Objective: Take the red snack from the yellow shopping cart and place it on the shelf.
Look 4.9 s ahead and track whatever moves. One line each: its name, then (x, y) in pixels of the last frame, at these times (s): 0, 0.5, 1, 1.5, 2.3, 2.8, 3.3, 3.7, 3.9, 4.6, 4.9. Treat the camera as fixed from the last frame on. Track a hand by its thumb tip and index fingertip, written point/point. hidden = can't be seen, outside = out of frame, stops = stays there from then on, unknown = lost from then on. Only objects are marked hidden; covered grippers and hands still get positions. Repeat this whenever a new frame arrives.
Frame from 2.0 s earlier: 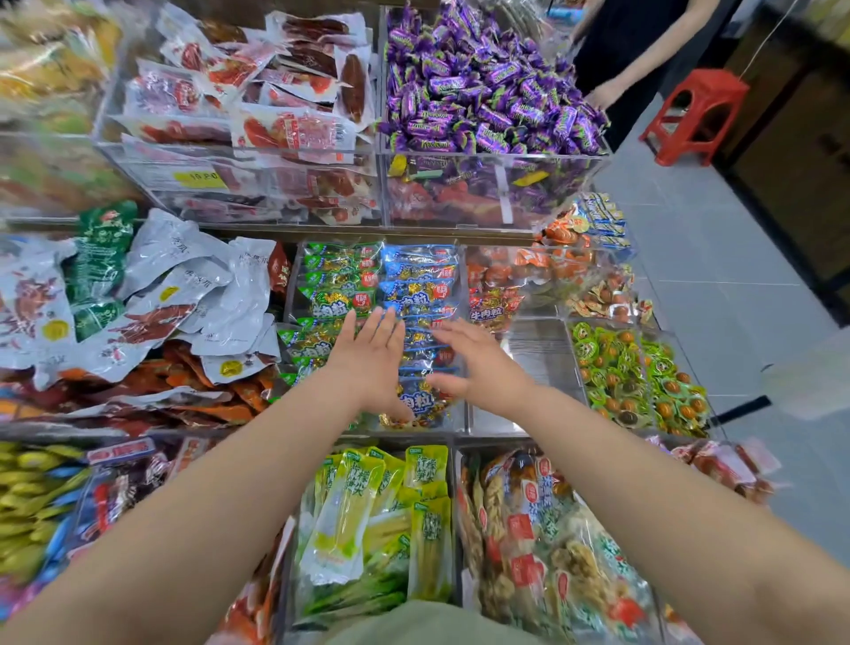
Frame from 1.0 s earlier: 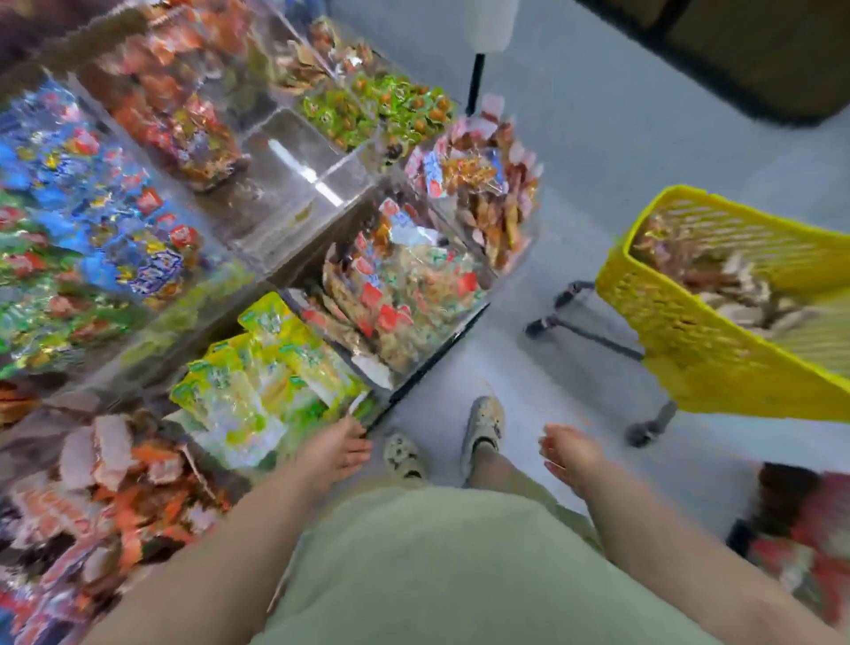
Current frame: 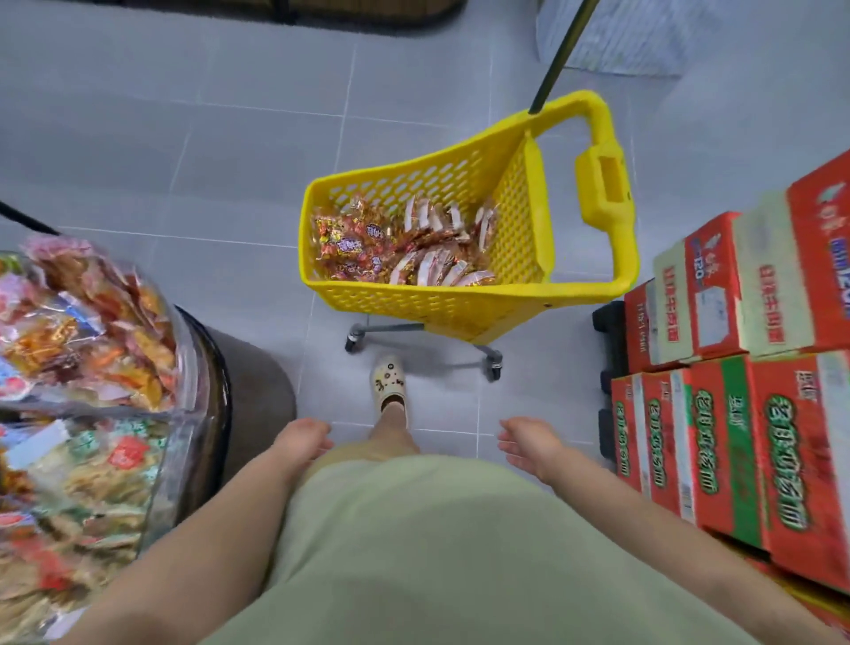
red beef cube snack packet: hidden hidden (362, 218) (359, 239) (310, 230) (290, 255) hidden hidden hidden hidden hidden
red beef cube snack packet: hidden hidden hidden hidden (329, 192) (344, 235) (329, 192) (324, 222) (324, 233) (276, 213) (194, 213)
red beef cube snack packet: hidden hidden hidden hidden (393, 204) (393, 204) (393, 204) (393, 204) (389, 207) (305, 159) (229, 155)
left hand: (326, 432)/(328, 444) (301, 271)/(302, 274) (310, 248)/(304, 261) (310, 249)/(312, 262) (299, 228)/(316, 225) (286, 245)/(290, 249) (305, 190)/(318, 204) (326, 231)/(320, 230) (330, 237)/(324, 242) (274, 208)/(276, 218) (199, 197)/(216, 215)
right hand: (503, 429)/(502, 432) (452, 247)/(448, 251) (388, 218)/(387, 223) (364, 215)/(378, 222) (352, 246)/(318, 229) (348, 236)/(371, 232) (340, 195)/(351, 205) (402, 222)/(428, 225) (397, 228)/(423, 227) (338, 209)/(319, 177) (266, 187)/(257, 172)

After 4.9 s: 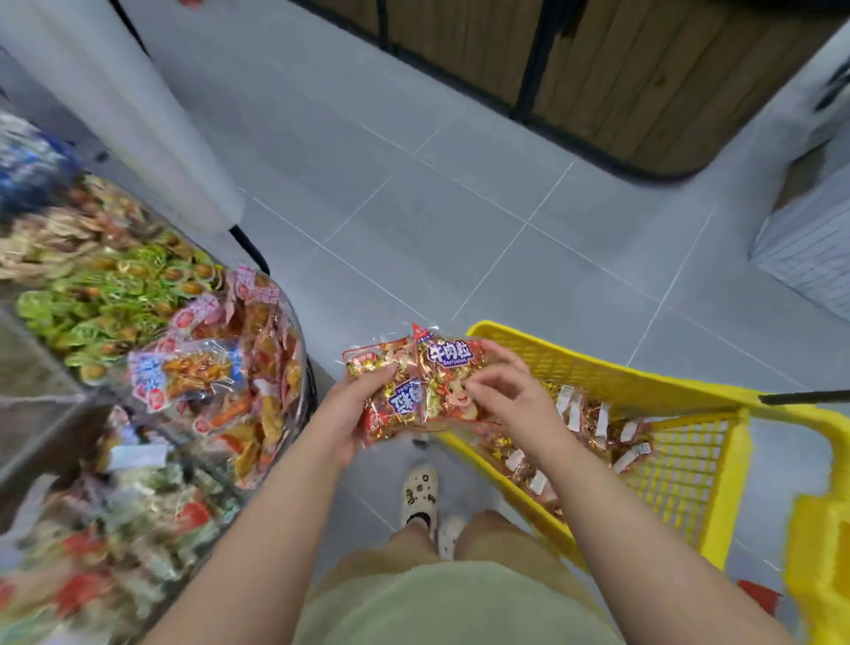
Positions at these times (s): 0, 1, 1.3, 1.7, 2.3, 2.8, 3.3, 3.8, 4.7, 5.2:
red beef cube snack packet: (385, 390) outside outside outside outside outside outside outside outside hidden
red beef cube snack packet: (453, 376) outside outside outside outside outside hidden hidden hidden hidden
left hand: (398, 375)/(398, 374) outside outside outside outside outside outside outside outside outside
right hand: (461, 391)/(463, 379) outside outside outside outside outside outside outside outside outside

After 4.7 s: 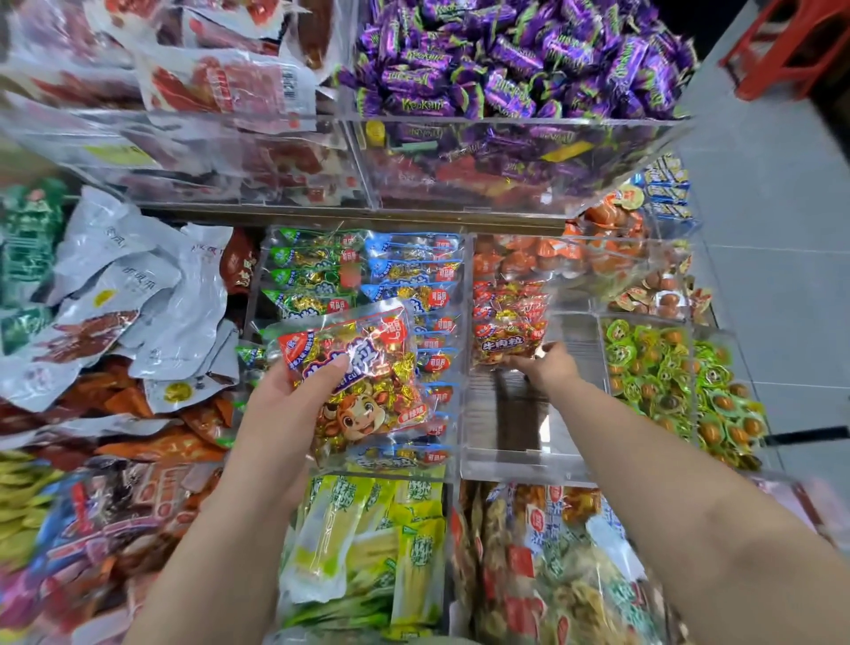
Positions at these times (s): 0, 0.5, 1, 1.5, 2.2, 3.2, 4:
red beef cube snack packet: (356, 379) (463, 375) (552, 360) (507, 352) (502, 356) (502, 356) hidden
left hand: (345, 359)/(346, 350) (447, 390)/(449, 358) (460, 475)/(432, 349) (458, 440)/(431, 319) (468, 443)/(432, 325) outside outside
right hand: (498, 356)/(530, 354) (488, 405)/(488, 368) (559, 380)/(569, 355) (489, 369)/(536, 344) (536, 384)/(550, 377) outside outside

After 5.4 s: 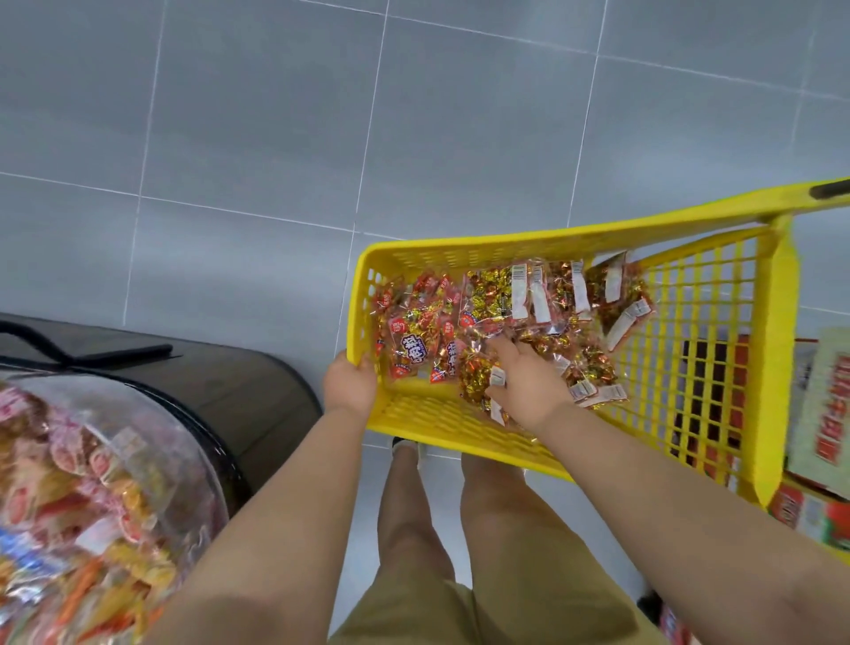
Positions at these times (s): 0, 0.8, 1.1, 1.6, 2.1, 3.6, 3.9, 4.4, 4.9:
red beef cube snack packet: (489, 372) (393, 379) (387, 385) (420, 374) hidden hidden hidden hidden hidden
red beef cube snack packet: hidden (504, 381) (505, 382) (538, 379) (419, 340) outside outside outside outside
red beef cube snack packet: (498, 293) (498, 293) (498, 293) (498, 293) (499, 294) outside outside outside outside
left hand: (364, 355)/(361, 363) (392, 370)/(388, 351) (387, 375)/(377, 363) (419, 359)/(404, 343) (422, 345)/(403, 324) outside outside outside unknown
right hand: (489, 383)/(489, 338) (503, 371)/(518, 345) (502, 382)/(532, 346) (558, 368)/(579, 360) (507, 294)/(533, 295) outside outside outside outside

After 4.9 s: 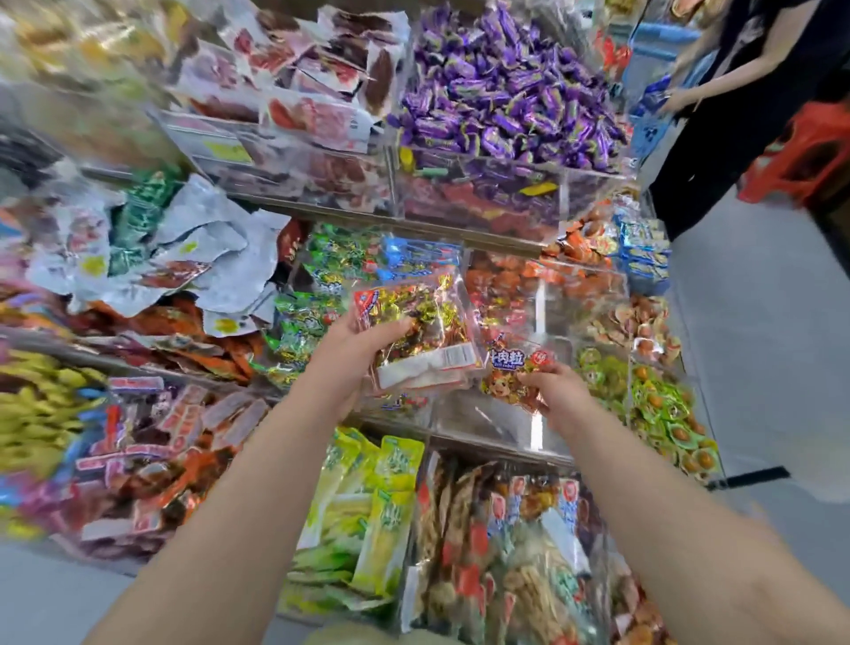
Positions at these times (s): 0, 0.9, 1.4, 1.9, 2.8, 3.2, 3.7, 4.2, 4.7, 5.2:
red beef cube snack packet: hidden hidden (417, 340) (429, 350) (409, 347) (422, 346) (497, 352) (485, 332) (504, 385) (485, 400)
red beef cube snack packet: (417, 331) (411, 323) (492, 344) (471, 368) (484, 379) (481, 387) (482, 403) (482, 403) hidden hidden
red beef cube snack packet: (513, 370) (494, 372) hidden hidden hidden hidden hidden hidden hidden hidden
left hand: (408, 322)/(401, 311) (412, 313)/(402, 307) (444, 306)/(404, 299) (436, 325)/(429, 306) (396, 324)/(402, 317) (412, 329)/(415, 321) (489, 339)/(492, 325) (478, 324)/(486, 311) (468, 341)/(449, 299) (458, 362)/(435, 297)
right hand: (513, 381)/(524, 370) (471, 380)/(522, 375) (496, 339)/(512, 329) (484, 349)/(475, 349) (480, 391)/(510, 386) (483, 396)/(505, 383) (521, 340)/(511, 347) (471, 349)/(474, 333) (511, 393)/(520, 373) (487, 424)/(507, 404)

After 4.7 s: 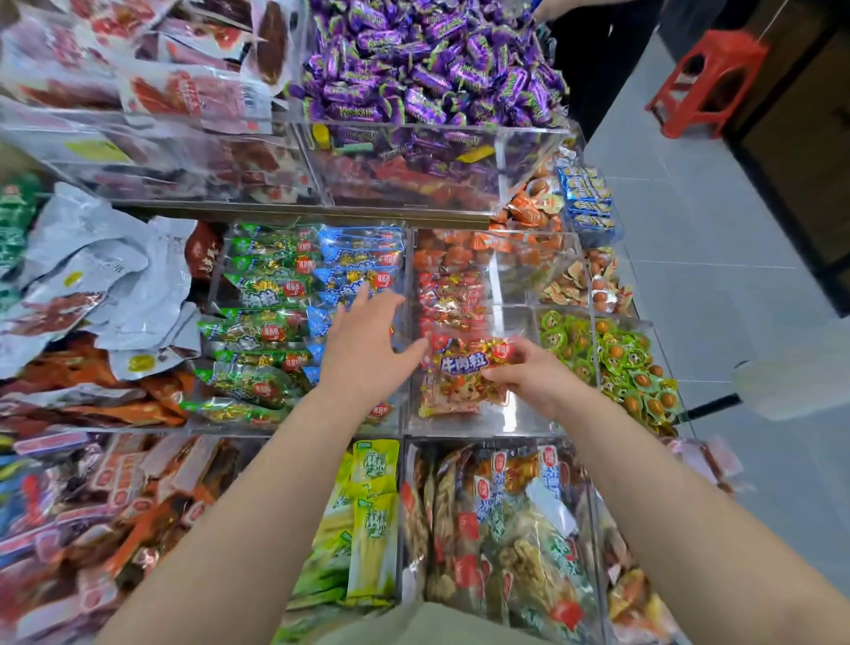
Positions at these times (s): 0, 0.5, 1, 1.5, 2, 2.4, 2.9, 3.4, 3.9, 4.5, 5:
red beef cube snack packet: (471, 371) (454, 386) (454, 383) (449, 386) (449, 386) (449, 386) hidden hidden hidden hidden hidden
left hand: (426, 333)/(399, 290) (420, 355)/(384, 288) (417, 353)/(383, 288) (416, 352)/(384, 289) (433, 357)/(442, 328) (462, 559)/(465, 570) outside outside outside outside outside
right hand: (480, 379)/(486, 355) (460, 411)/(477, 385) (449, 397)/(464, 377) (493, 311)/(457, 332) (525, 372)/(517, 372) outside outside outside outside outside outside

